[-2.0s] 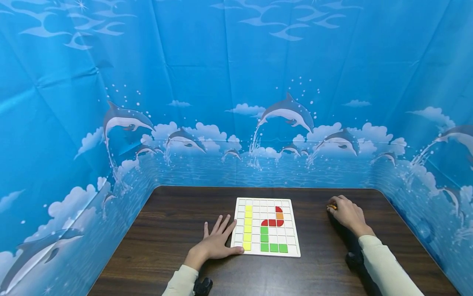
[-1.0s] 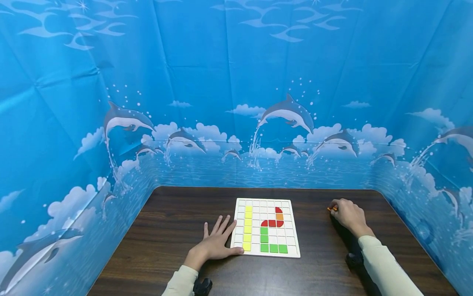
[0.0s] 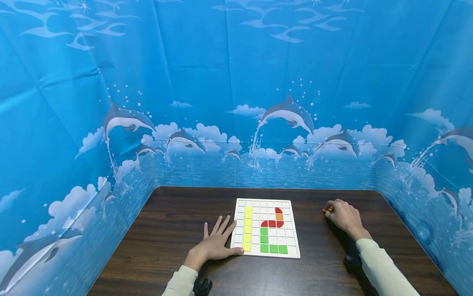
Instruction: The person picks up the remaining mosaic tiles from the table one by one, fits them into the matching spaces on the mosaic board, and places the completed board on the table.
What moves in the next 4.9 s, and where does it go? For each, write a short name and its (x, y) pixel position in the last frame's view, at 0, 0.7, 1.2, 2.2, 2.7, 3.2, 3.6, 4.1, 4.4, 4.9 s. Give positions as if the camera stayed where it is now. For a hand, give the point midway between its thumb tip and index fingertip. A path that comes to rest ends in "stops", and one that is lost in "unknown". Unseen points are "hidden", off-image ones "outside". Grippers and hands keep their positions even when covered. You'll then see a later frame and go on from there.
orange square mosaic tile: (326, 210) (313, 209) (304, 208) (285, 208) (276, 209) (268, 209) (265, 208) stops
right hand: (321, 212) (307, 212) (298, 211) (278, 210) (269, 211) (262, 212) (260, 213) stops

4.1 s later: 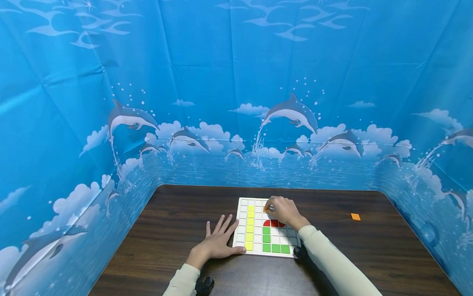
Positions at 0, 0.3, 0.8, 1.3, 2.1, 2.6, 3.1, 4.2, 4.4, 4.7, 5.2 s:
right hand: (260, 212) (260, 213) (260, 213) (262, 214) (277, 213) (292, 210) (312, 211) (344, 216) (349, 217) stops

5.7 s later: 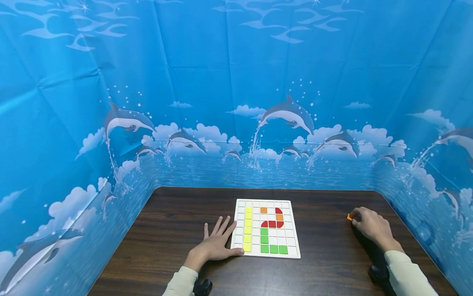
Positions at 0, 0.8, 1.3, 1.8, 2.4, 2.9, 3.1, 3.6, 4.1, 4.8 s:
orange square mosaic tile: (350, 218) (339, 216) (329, 214) (321, 212) (307, 210) (295, 207) (291, 207) (282, 208) (275, 209) (271, 210)
right hand: (348, 219) (337, 219) (325, 218) (317, 216) (303, 213) (291, 212) (286, 211) (277, 211) (270, 212) (266, 212)

